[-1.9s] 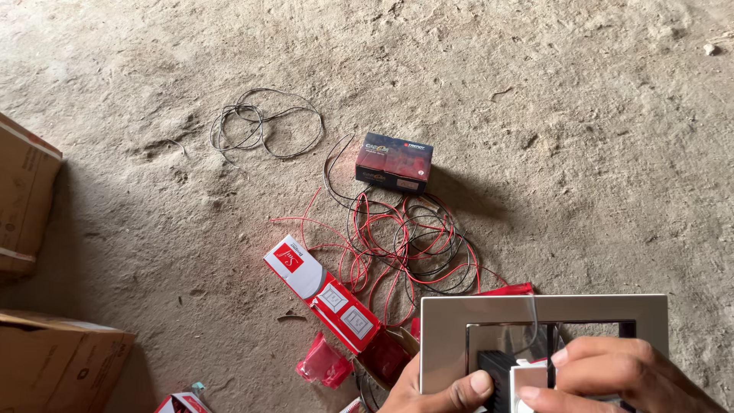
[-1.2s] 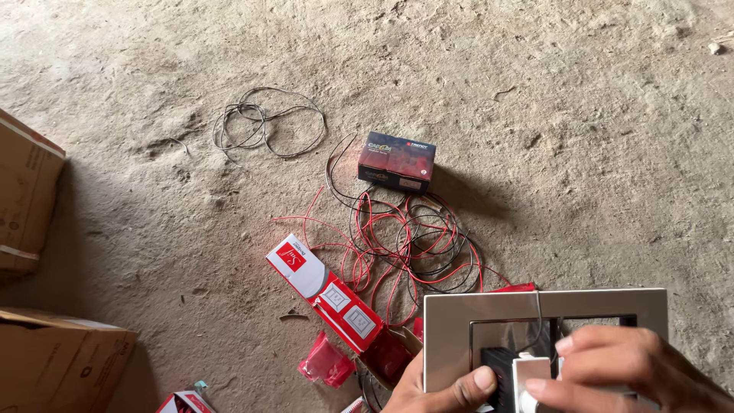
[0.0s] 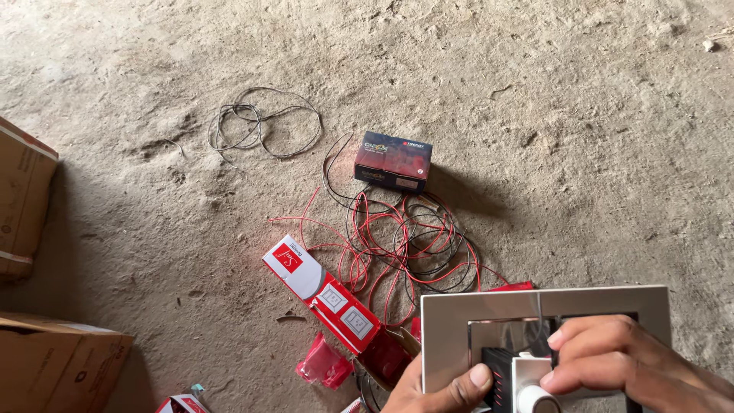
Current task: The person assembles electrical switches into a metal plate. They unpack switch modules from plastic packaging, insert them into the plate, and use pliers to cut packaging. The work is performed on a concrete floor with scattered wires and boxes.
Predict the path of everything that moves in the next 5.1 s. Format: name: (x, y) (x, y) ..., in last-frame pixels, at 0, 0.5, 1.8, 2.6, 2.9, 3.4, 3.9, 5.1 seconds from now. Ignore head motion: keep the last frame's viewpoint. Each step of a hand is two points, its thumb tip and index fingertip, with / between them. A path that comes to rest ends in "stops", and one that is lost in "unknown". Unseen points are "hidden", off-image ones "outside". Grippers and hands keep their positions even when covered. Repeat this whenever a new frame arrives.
silver metal switch plate: (546, 356) (550, 364) (529, 356) (537, 354) (531, 356) (539, 363) (540, 358) (559, 369)
dimmer module with white knob: (523, 384) (527, 389) (654, 308) (602, 357) (615, 317) (610, 291) (540, 353) (528, 374)
left hand: (488, 370)/(508, 326) (487, 374)/(503, 327) (480, 355)/(478, 310) (485, 359)/(483, 309) (484, 356)/(476, 304) (484, 357)/(483, 315) (470, 346)/(479, 319) (509, 409)/(495, 340)
right hand: outside/(555, 375) outside/(546, 392) (689, 288)/(596, 274) (649, 360)/(569, 318) (646, 314)/(589, 273) (641, 288)/(586, 282) (552, 398)/(549, 314) (543, 401)/(517, 332)

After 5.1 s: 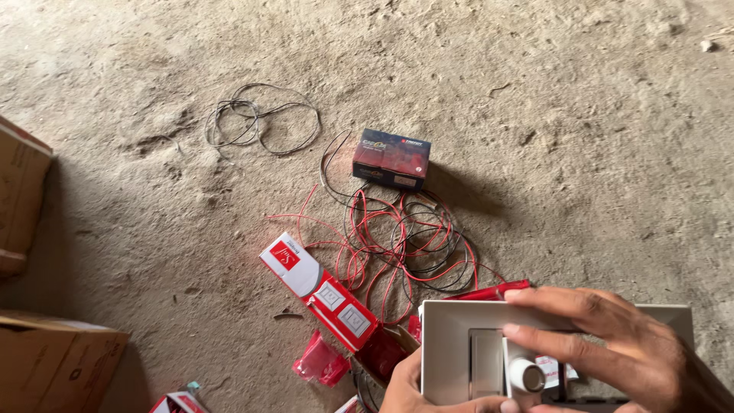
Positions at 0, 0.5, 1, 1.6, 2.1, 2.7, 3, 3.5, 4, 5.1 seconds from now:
silver metal switch plate: (555, 367) (563, 371) (559, 373) (558, 376) (557, 374) (560, 374) (554, 371) (540, 371) (526, 370) (522, 378)
dimmer module with white knob: (524, 372) (528, 382) (529, 384) (532, 387) (529, 386) (528, 380) (527, 377) (513, 370) (505, 362) (500, 370)
left hand: (505, 407)/(491, 337) (498, 394)/(458, 320) (504, 404)/(489, 331) (504, 411)/(486, 338) (500, 407)/(489, 338) (507, 406)/(487, 336) (508, 404)/(483, 327) (498, 397)/(472, 325) (493, 396)/(480, 356) (474, 395)/(468, 355)
right hand: (539, 398)/(514, 330) (556, 394)/(533, 333) (543, 386)/(538, 344) (549, 395)/(555, 360) (543, 390)/(537, 309) (541, 393)/(519, 301) (534, 399)/(518, 302) (517, 397)/(504, 304) (513, 396)/(497, 300) (514, 390)/(478, 300)

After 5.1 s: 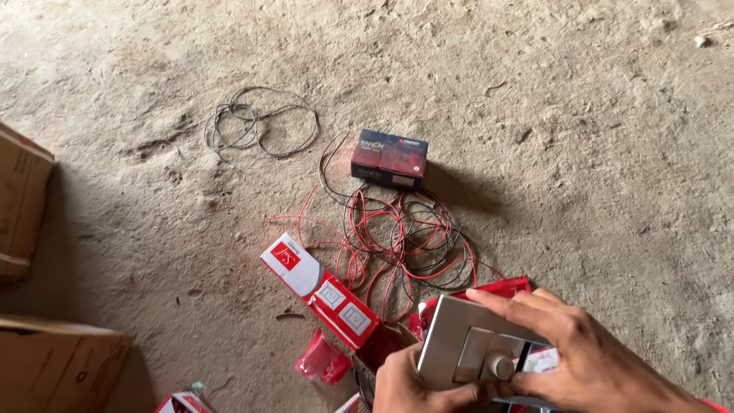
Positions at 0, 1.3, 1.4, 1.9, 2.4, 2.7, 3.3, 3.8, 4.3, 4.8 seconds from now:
silver metal switch plate: (522, 373) (522, 359) (518, 357) (486, 326) (492, 330) (487, 328) (483, 333) (422, 276) (356, 243) (351, 249)
dimmer module with white knob: (500, 365) (486, 333) (482, 325) (454, 293) (453, 294) (445, 294) (441, 321) (386, 259) (340, 234) (337, 237)
clear plastic bag with red top: (537, 350) (537, 350) (537, 350) (537, 350) (537, 350) (537, 350) (537, 350) (537, 350) (537, 350) (533, 326)
left hand: (474, 390)/(468, 351) (462, 346)/(464, 323) (455, 336)/(454, 315) (417, 292)/(432, 302) (410, 293)/(428, 303) (419, 292)/(412, 272) (425, 300)/(421, 293) (360, 249)/(363, 255) (304, 228)/(321, 236) (293, 234)/(318, 243)
right hand: (514, 385)/(477, 296) (501, 316)/(487, 278) (502, 310)/(488, 258) (535, 257)/(553, 220) (546, 252)/(548, 240) (543, 252)/(541, 248) (551, 251)/(534, 262) (567, 242)/(552, 253) (427, 372)/(428, 326) (477, 337)/(475, 322)

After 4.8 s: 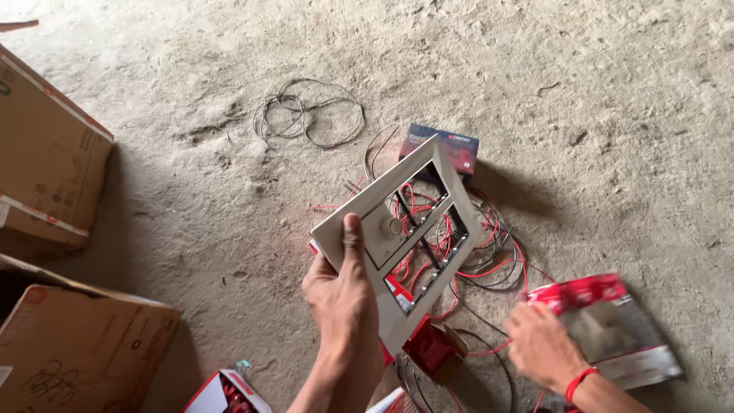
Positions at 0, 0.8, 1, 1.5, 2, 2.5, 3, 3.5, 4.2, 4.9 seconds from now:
silver metal switch plate: (404, 241) (429, 261) (429, 263) (446, 270) (433, 265) (443, 271) (459, 270) (482, 298) (511, 340) (536, 369)
dimmer module with white knob: (390, 227) (412, 249) (410, 246) (415, 251) (401, 247) (410, 254) (417, 254) (431, 273) (437, 327) (448, 353)
small red switch packet: hidden hidden hidden hidden hidden (462, 357) (604, 278) (569, 263) (534, 302) (533, 337)
clear plastic bag with red top: (602, 333) (634, 336) stops
left hand: (349, 220)/(368, 233) (368, 240)/(379, 250) (364, 239)/(384, 254) (357, 237)/(378, 244) (347, 237)/(367, 248) (354, 233)/(375, 246) (354, 232)/(380, 259) (365, 236)/(391, 263) (435, 254)/(423, 261) (473, 274)/(434, 304)
right hand: (514, 346)/(512, 330) (458, 337)/(454, 343) (437, 379)/(433, 357) (435, 368)/(442, 343) (436, 367)/(444, 338) (461, 344)/(460, 339) (618, 288)/(607, 289) (625, 262)/(580, 268) (583, 294)/(553, 303) (623, 294)/(555, 297)

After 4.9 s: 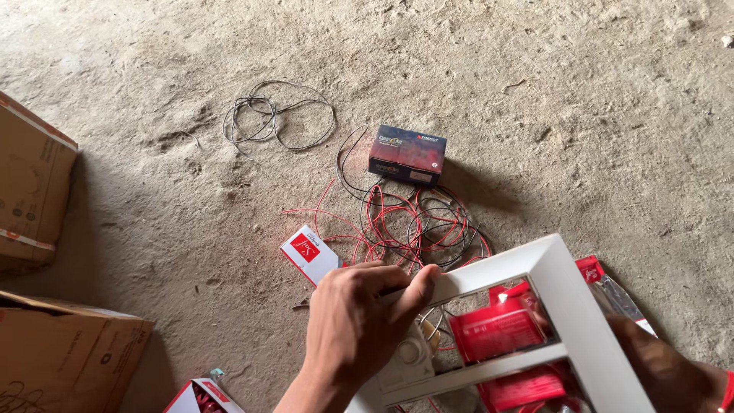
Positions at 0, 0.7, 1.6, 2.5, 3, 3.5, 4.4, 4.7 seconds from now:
silver metal switch plate: (493, 361) (521, 386) (528, 391) (428, 374) (424, 383) stops
small red switch packet: (498, 329) (506, 313) (495, 333) (511, 349) (461, 314) (479, 320) (484, 271) (498, 284)
red-handled pliers: (534, 405) (534, 405) (534, 405) (534, 405) (534, 405) (534, 405) (559, 289) (582, 303)
left hand: (433, 274)/(399, 305) (473, 330)/(440, 293) (478, 318)/(466, 306) (402, 315)/(390, 318) (463, 312)/(460, 313) (477, 317)/(476, 314) (479, 255)/(482, 264) (505, 275)/(508, 271)
right hand: (577, 285)/(519, 290) (528, 304)/(509, 298) (511, 313)/(506, 307) (528, 336)/(523, 335) (513, 365)/(511, 364) (498, 398)/(499, 404) (558, 292)/(575, 314) (552, 289)/(521, 270)

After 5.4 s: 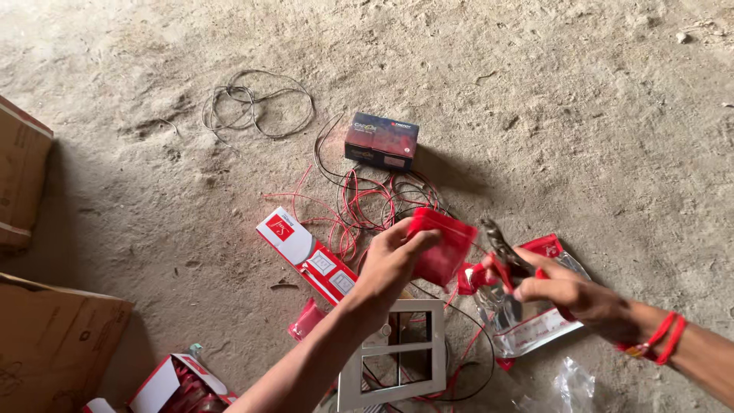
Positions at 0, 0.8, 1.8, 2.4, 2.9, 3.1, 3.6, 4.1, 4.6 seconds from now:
small red switch packet: (439, 245) (433, 277) (436, 278) (435, 274) (426, 272) (433, 281) (433, 263) (438, 264) (426, 269)
red-handled pliers: (513, 262) (495, 299) (494, 305) (498, 302) (494, 302) (493, 306) (486, 297) (485, 296) (480, 288)
left hand: (435, 233)/(444, 230) (440, 261)/(437, 258) (449, 266)/(448, 266) (448, 259)/(447, 259) (442, 260)/(443, 258) (444, 268)/(451, 271) (452, 252)/(435, 253) (456, 281)/(434, 264) (447, 288)/(442, 292)
right hand: (516, 293)/(486, 267) (512, 330)/(485, 288) (511, 337)/(487, 319) (502, 332)/(481, 294) (502, 328)/(482, 306) (492, 334)/(481, 319) (484, 311)/(488, 300) (473, 303)/(475, 296) (476, 301)/(481, 288)

